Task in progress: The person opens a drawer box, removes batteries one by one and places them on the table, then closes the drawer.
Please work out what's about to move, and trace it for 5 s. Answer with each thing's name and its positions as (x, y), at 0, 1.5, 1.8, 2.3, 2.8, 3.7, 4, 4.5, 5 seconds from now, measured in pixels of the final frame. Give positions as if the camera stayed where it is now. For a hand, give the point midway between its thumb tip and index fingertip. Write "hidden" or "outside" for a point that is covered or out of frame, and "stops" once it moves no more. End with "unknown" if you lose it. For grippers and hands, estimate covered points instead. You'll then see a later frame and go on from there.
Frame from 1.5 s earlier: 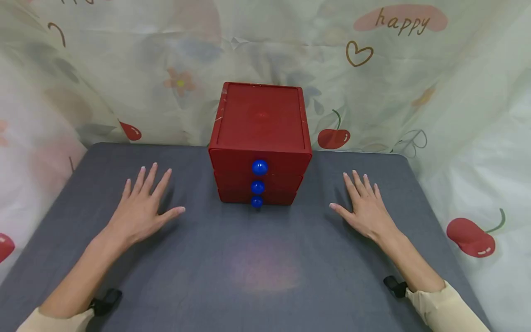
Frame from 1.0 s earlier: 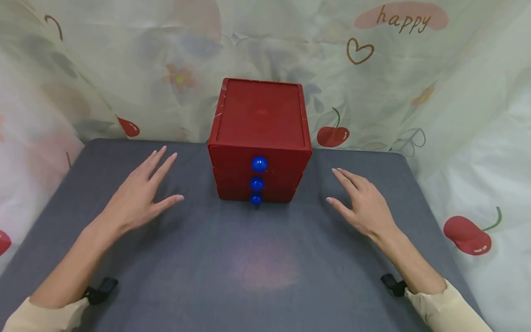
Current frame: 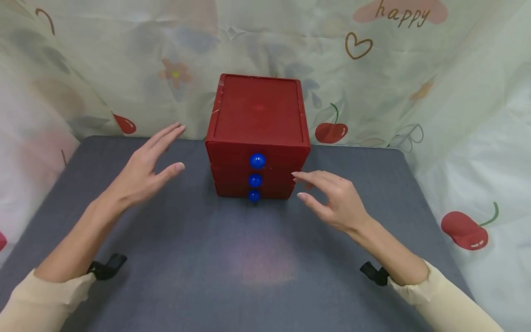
red drawer with blue knob: (257, 157) (257, 157) (257, 157) (258, 157) (257, 158) (257, 166) (256, 169) (257, 173) (255, 177)
left hand: (188, 148) (222, 115) stops
right hand: (295, 186) (263, 172) (258, 169) (251, 162) (252, 168) (251, 182) (251, 188) (250, 195) (249, 201)

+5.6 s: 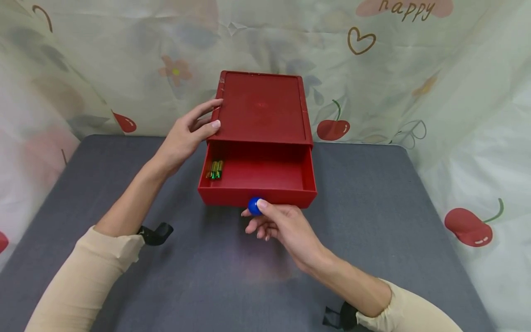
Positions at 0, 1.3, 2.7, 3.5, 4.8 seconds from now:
right hand: (252, 207) (250, 219) (264, 248) (264, 215) (243, 173)

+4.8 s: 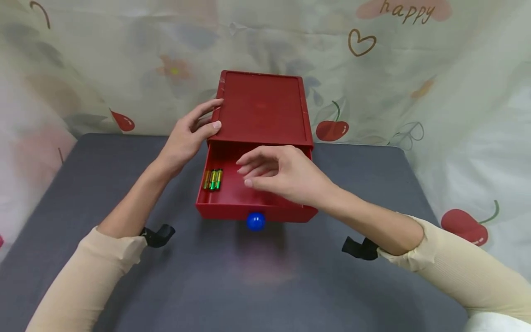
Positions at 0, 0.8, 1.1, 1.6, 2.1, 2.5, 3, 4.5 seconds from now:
green and gold battery: (219, 180) (219, 180) (219, 180) (219, 180) (219, 179) (219, 177) (220, 175) (243, 169)
right hand: (244, 174) (232, 175) (228, 177) (225, 177) (220, 178) (220, 176) (221, 176) (243, 172)

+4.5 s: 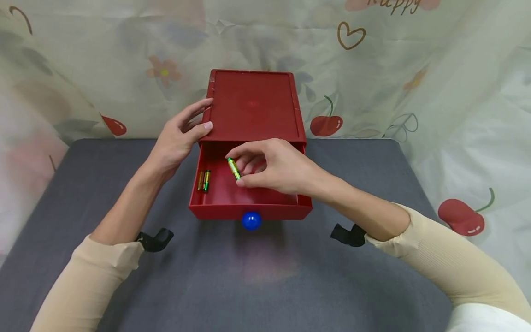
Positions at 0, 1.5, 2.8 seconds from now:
green and gold battery: (234, 169) (298, 153) (317, 152)
right hand: (235, 172) (297, 153) (316, 153)

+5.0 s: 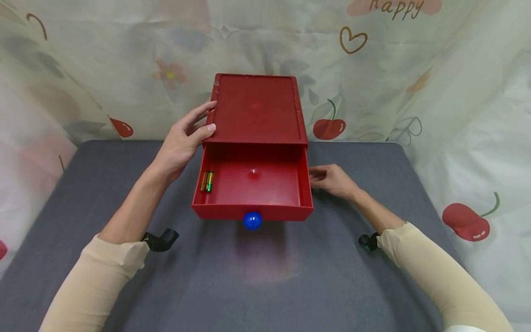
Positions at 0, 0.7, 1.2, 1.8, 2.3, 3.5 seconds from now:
right hand: (304, 178) (305, 180) (307, 177) (312, 169) (317, 164) (314, 161)

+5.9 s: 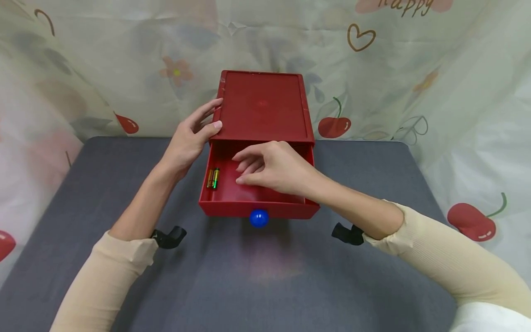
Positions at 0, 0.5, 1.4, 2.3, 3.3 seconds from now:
green and gold battery: (216, 178) (216, 178) (215, 178) (216, 177) (232, 169)
right hand: (237, 171) (227, 176) (217, 178) (217, 179) (233, 172)

